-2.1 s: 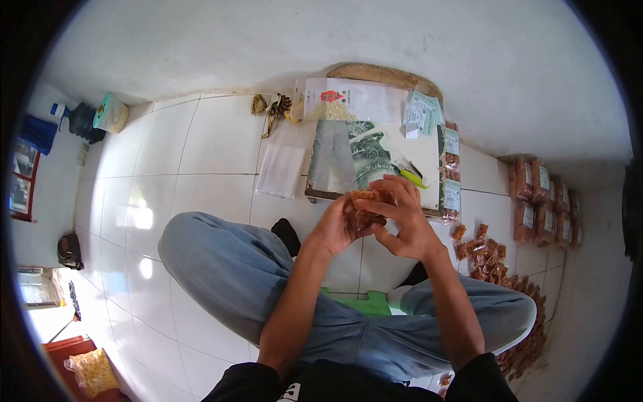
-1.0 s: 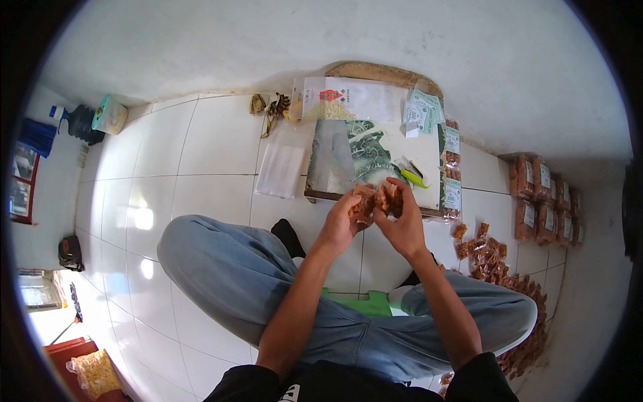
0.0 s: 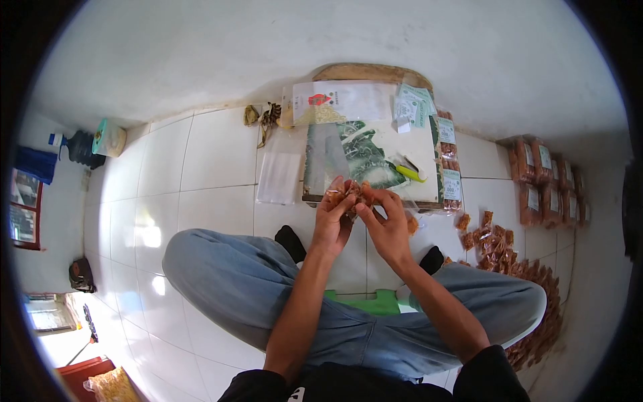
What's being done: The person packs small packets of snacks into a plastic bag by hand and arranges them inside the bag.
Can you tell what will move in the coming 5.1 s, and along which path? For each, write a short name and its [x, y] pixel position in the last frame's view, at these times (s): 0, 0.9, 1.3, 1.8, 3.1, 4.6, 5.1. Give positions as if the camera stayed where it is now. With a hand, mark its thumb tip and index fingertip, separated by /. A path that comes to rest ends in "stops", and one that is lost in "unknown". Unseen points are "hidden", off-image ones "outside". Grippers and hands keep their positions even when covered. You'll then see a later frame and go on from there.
first bunch of small brown snack packets: [354, 198] [356, 210] [359, 215] [377, 225] [461, 219] [419, 224] [412, 222]
clear plastic bag: [387, 187] [387, 187] [387, 187] [387, 187] [387, 187] [370, 194] [380, 194]
left hand: [350, 194]/[344, 178] [345, 200]/[348, 205] [341, 202]/[361, 202] [365, 203]/[374, 204] [393, 232]/[386, 219] [396, 228]/[393, 224] [392, 226]/[390, 222]
right hand: [364, 211]/[368, 187] [356, 216]/[367, 195] [352, 232]/[364, 197] [373, 244]/[386, 204] [451, 222]/[466, 216] [409, 233]/[432, 209] [419, 220]/[406, 213]

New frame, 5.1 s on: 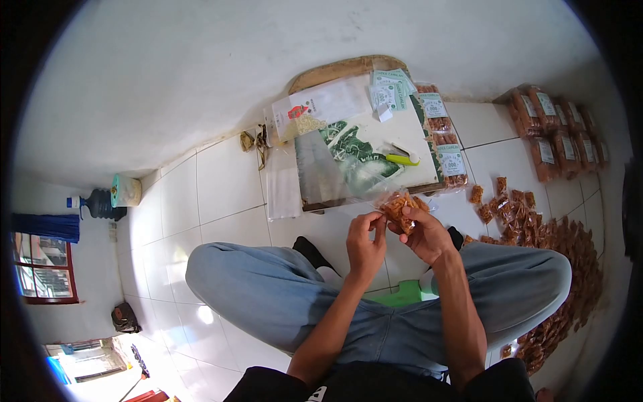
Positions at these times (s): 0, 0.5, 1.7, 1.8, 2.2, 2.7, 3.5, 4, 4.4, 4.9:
first bunch of small brown snack packets: [401, 211] [400, 211] [377, 193] [376, 193] [370, 181] [354, 180] [348, 189] [339, 186] stops
clear plastic bag: [370, 189] [366, 191] [377, 189] [378, 190] [370, 183] [369, 187] [368, 199] [373, 205] [369, 201] [366, 199]
left hand: [385, 219]/[380, 216] [379, 214]/[374, 211] [404, 231]/[401, 230] [405, 231]/[402, 230] [404, 232]/[401, 230] [426, 234]/[421, 230] [349, 184]/[343, 191] [353, 188]/[351, 198] [329, 186]/[315, 193] [329, 163]/[325, 157]
right hand: [405, 208]/[395, 203] [390, 223]/[406, 194] [378, 207]/[391, 178] [376, 215]/[385, 177] [366, 184]/[372, 170] [348, 188]/[348, 162] [357, 208]/[350, 176] [342, 184]/[338, 167] [346, 180]/[345, 168] [350, 191]/[346, 172]

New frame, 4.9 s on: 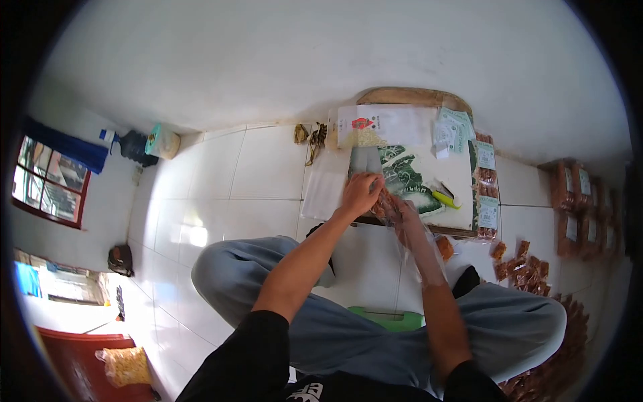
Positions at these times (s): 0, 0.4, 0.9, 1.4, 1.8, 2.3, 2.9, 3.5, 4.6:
left hand: [381, 182]/[378, 175] [383, 186]/[385, 178] [386, 193]/[388, 166] [365, 206]/[386, 186] [366, 219]/[387, 187] [370, 226]/[387, 187] stops
right hand: [390, 214]/[392, 195] [387, 208]/[386, 196] [389, 205]/[394, 198] [389, 205]/[384, 201] [385, 211]/[384, 207] [380, 216]/[389, 210] [387, 211]/[387, 199] [379, 210]/[378, 202] [385, 214]/[381, 209]

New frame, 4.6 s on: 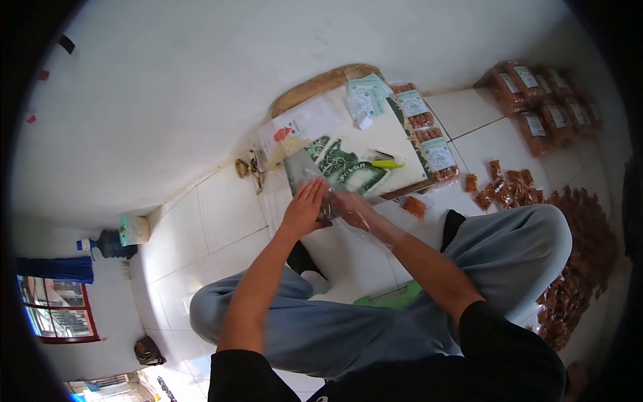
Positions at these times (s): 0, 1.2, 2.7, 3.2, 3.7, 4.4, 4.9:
second bunch of small brown snack packets: hidden [497, 189] [471, 202] [461, 216] [458, 216] [430, 240] [413, 242]
right hand: [335, 206]/[330, 202] [480, 192]/[490, 187] [460, 199]/[468, 195] [458, 213]/[466, 207] [456, 223]/[462, 213] [437, 251]/[414, 226] [402, 239]/[407, 239]

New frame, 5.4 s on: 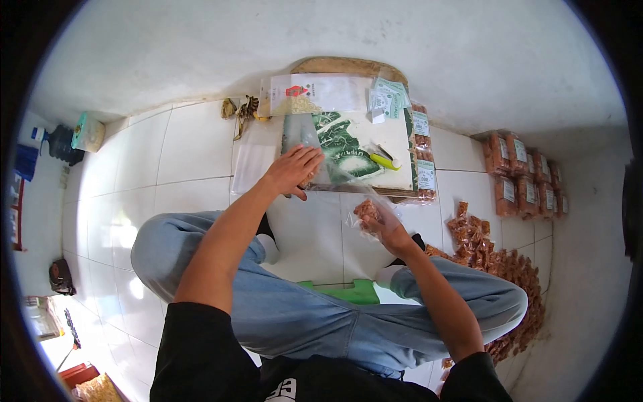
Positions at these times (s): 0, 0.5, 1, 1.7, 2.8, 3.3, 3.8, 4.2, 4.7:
clear plastic bag: [352, 195] [343, 191] [341, 190] [343, 188] [346, 186] [344, 185] [337, 187] [333, 183] [325, 182]
second bunch of small brown snack packets: [368, 215] [351, 204] [332, 182] [331, 176] [330, 178] [334, 179] [329, 181] [320, 177] [317, 162]
left hand: [302, 198]/[322, 154] [303, 199]/[322, 154] [307, 199]/[317, 161] [313, 200]/[321, 156] [319, 198]/[333, 157] [321, 199]/[340, 164] [322, 200]/[341, 166] [323, 188]/[327, 152] [291, 153]/[283, 152]
right hand: [363, 217]/[360, 206] [343, 215]/[354, 189] [330, 189]/[338, 171] [336, 185]/[341, 170] [339, 177]/[337, 158] [335, 180]/[332, 167] [331, 177]/[331, 174] [322, 169]/[320, 175] [324, 172]/[321, 172]

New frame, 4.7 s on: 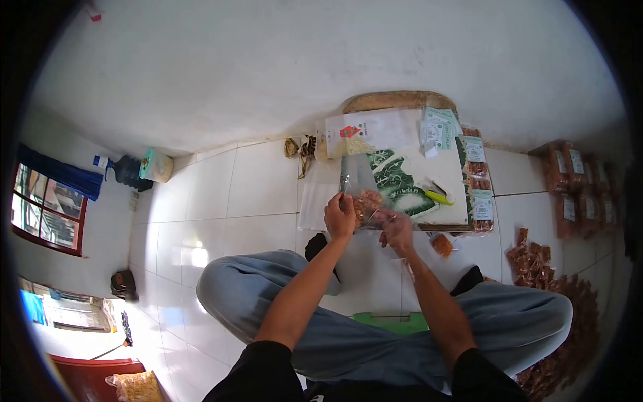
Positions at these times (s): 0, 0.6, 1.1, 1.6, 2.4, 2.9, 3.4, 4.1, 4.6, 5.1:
first bunch of small brown snack packets: [360, 207] [363, 203] [366, 200] [371, 204] [366, 203] [367, 204] [368, 200] [370, 198] [370, 198] [363, 196]
left hand: [348, 195]/[341, 193] [359, 198]/[351, 195] [367, 199]/[352, 192] [373, 196]/[353, 189] [376, 197]/[349, 183] [380, 205]/[356, 183] [378, 202]/[354, 175] [382, 211]/[367, 177] [381, 213]/[368, 176] [371, 199]/[359, 171]
right hand: [379, 213]/[377, 212] [377, 211]/[375, 218] [380, 205]/[378, 209] [384, 216]/[383, 211] [384, 213]/[383, 204] [387, 212]/[385, 195] [391, 210]/[390, 199] [385, 220]/[381, 200] [378, 223]/[376, 198] [378, 219]/[376, 195]

